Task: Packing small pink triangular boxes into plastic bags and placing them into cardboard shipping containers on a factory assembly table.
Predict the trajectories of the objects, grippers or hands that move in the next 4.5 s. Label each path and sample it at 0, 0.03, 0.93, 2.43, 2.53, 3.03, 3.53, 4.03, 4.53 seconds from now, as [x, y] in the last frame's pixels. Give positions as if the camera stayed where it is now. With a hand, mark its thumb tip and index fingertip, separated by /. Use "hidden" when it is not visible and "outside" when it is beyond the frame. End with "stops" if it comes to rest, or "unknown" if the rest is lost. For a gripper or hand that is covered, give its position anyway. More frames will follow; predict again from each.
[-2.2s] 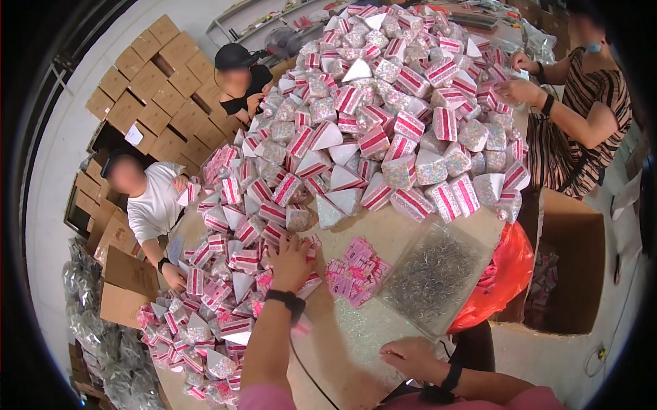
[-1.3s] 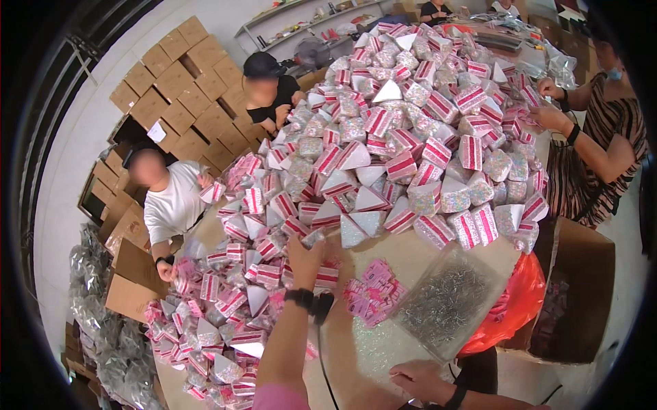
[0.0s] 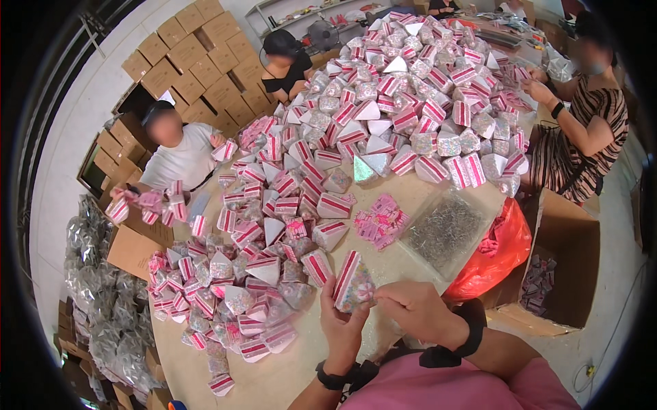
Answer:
pink glitter cake-slice box: [354, 283] [354, 283] [376, 287] [364, 284] [365, 285] [361, 285] [361, 284] [362, 287] [206, 274]
left hand: [366, 302]/[334, 277] [367, 302]/[334, 277] [370, 305]/[365, 278] [373, 303]/[343, 276] [374, 303]/[344, 276] [376, 303]/[337, 279] [372, 305]/[341, 280] [374, 305]/[345, 283] [220, 275]/[193, 269]
right hand: [383, 301]/[377, 294] [383, 301]/[377, 294] [392, 286]/[389, 275] [389, 302]/[386, 294] [390, 302]/[387, 295] [392, 302]/[390, 297] [390, 301]/[390, 298] [377, 301]/[379, 296] [415, 260]/[413, 259]

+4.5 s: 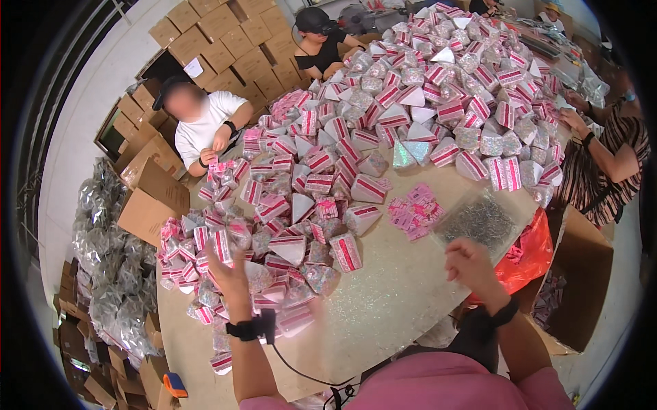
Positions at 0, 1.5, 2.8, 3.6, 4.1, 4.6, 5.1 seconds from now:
pink striped triangular box: [361, 218] [362, 214] [340, 227] stops
pink paper tag: hidden hidden hidden hidden hidden [399, 213] [414, 242]
left hand: [239, 250]/[210, 241] [362, 241]/[358, 219] [408, 305]/[414, 286] [391, 247]/[390, 234] [424, 215]/[411, 197] [399, 216]/[400, 199] [413, 252]/[413, 227]
right hand: [450, 257]/[447, 255] [462, 252]/[462, 245] [473, 229]/[470, 228] [470, 241]/[472, 241] [460, 256]/[461, 254] [460, 240]/[461, 240] [441, 250]/[443, 249]

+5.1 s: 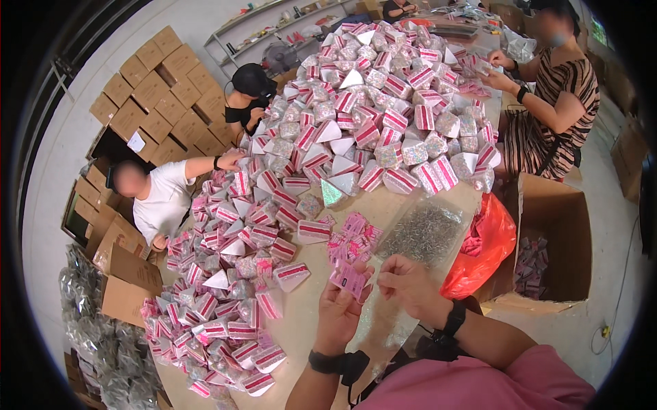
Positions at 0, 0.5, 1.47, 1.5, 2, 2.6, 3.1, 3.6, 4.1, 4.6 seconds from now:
pink striped triangular box: [313, 232] [313, 232] [313, 232] [313, 232] [313, 232] [313, 232] [313, 232] [321, 232] [299, 270] hidden
pink paper tag: [349, 278] [368, 293] hidden hidden hidden hidden hidden hidden hidden hidden
left hand: [347, 288]/[348, 263] [354, 308]/[346, 288] [357, 319]/[354, 304] [359, 322]/[356, 299] [359, 324]/[355, 321] [355, 316]/[359, 325] [338, 289]/[336, 291] [313, 238]/[314, 218] [292, 273]/[299, 255] [317, 200]/[307, 198]
right hand: [380, 276]/[383, 275] [375, 274]/[377, 275] [362, 316]/[365, 323] [362, 318]/[367, 325] [363, 320]/[364, 324] [363, 324]/[363, 318] [373, 310]/[370, 307] [382, 310]/[382, 310] [381, 310]/[379, 309] [392, 315]/[392, 313]

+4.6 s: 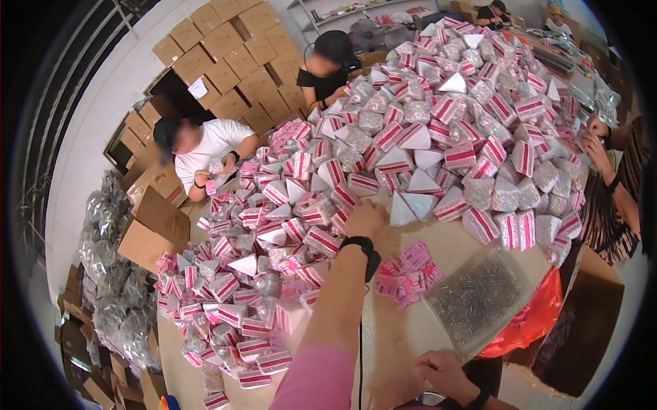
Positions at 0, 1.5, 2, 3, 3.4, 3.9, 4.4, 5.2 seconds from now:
pink glitter cake-slice box: [374, 208] [368, 361] [368, 362] [366, 358] [371, 357] [322, 328] hidden hidden
pink paper tag: hidden hidden hidden hidden [407, 406] [345, 357] hidden hidden
left hand: [379, 210]/[368, 204] [371, 376]/[353, 335] [375, 380]/[349, 337] [368, 374]/[343, 344] [375, 374]/[350, 344] [320, 339]/[318, 323] [299, 301]/[296, 282] [370, 298]/[366, 288]
right hand: [417, 368]/[417, 364] [398, 387]/[393, 378] [398, 386]/[393, 377] [396, 378]/[394, 372] [389, 375]/[396, 370] [395, 359]/[392, 360] [424, 352]/[422, 351] [460, 314]/[457, 306]

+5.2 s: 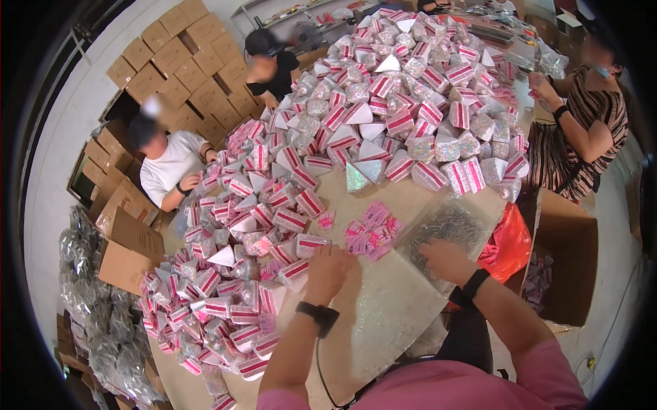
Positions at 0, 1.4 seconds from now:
left hand: [343, 261]/[337, 252] [362, 273]/[364, 274]
right hand: [430, 259]/[425, 252] [436, 239]/[436, 237]

